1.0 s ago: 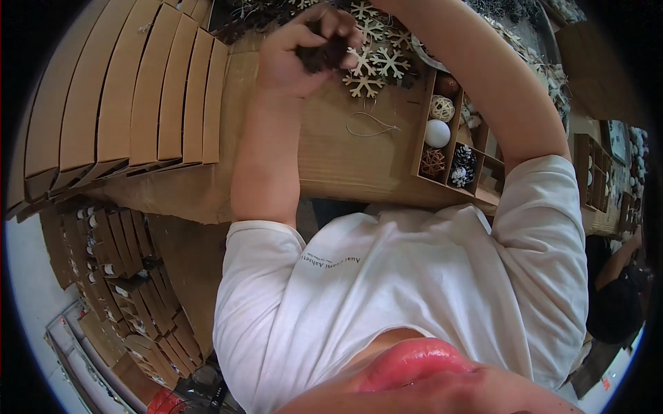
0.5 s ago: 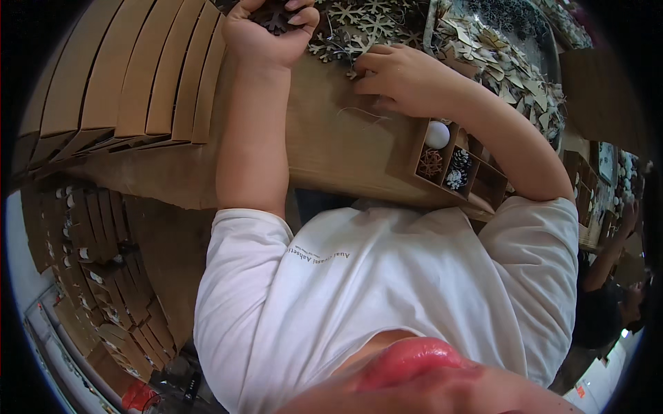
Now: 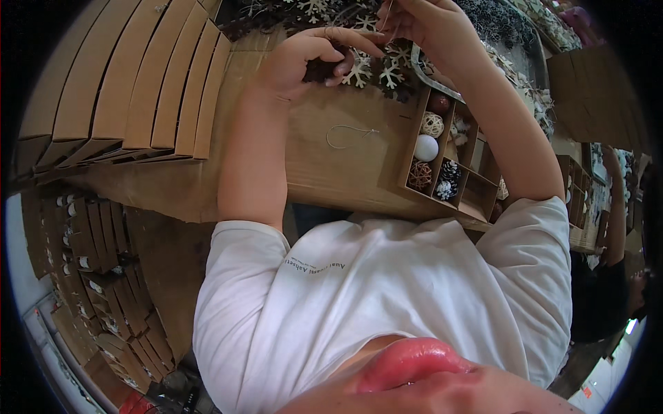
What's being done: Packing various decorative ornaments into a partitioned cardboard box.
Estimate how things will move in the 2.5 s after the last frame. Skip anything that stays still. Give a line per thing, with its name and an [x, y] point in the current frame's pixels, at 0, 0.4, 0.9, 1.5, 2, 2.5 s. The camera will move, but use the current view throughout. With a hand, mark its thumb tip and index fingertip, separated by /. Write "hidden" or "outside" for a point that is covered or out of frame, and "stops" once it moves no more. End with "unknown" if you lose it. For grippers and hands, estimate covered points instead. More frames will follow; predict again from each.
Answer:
stack of wooden snowflake ornaments: [322, 68] [326, 72] [329, 74] [316, 65] [311, 62] [311, 57]
wooden snowflake ornament with string: [397, 52] [398, 53] [394, 52] [364, 36] [360, 36] [341, 46]
left hand: [331, 54]/[374, 48] [339, 62]/[379, 50] [341, 68]/[378, 57] [318, 49]/[356, 35] [311, 49]/[355, 36] [303, 40]/[349, 34]
right hand: outside/[385, 0] outside outside [384, 12]/[366, 19] [393, 17]/[372, 29] outside/[427, 1]

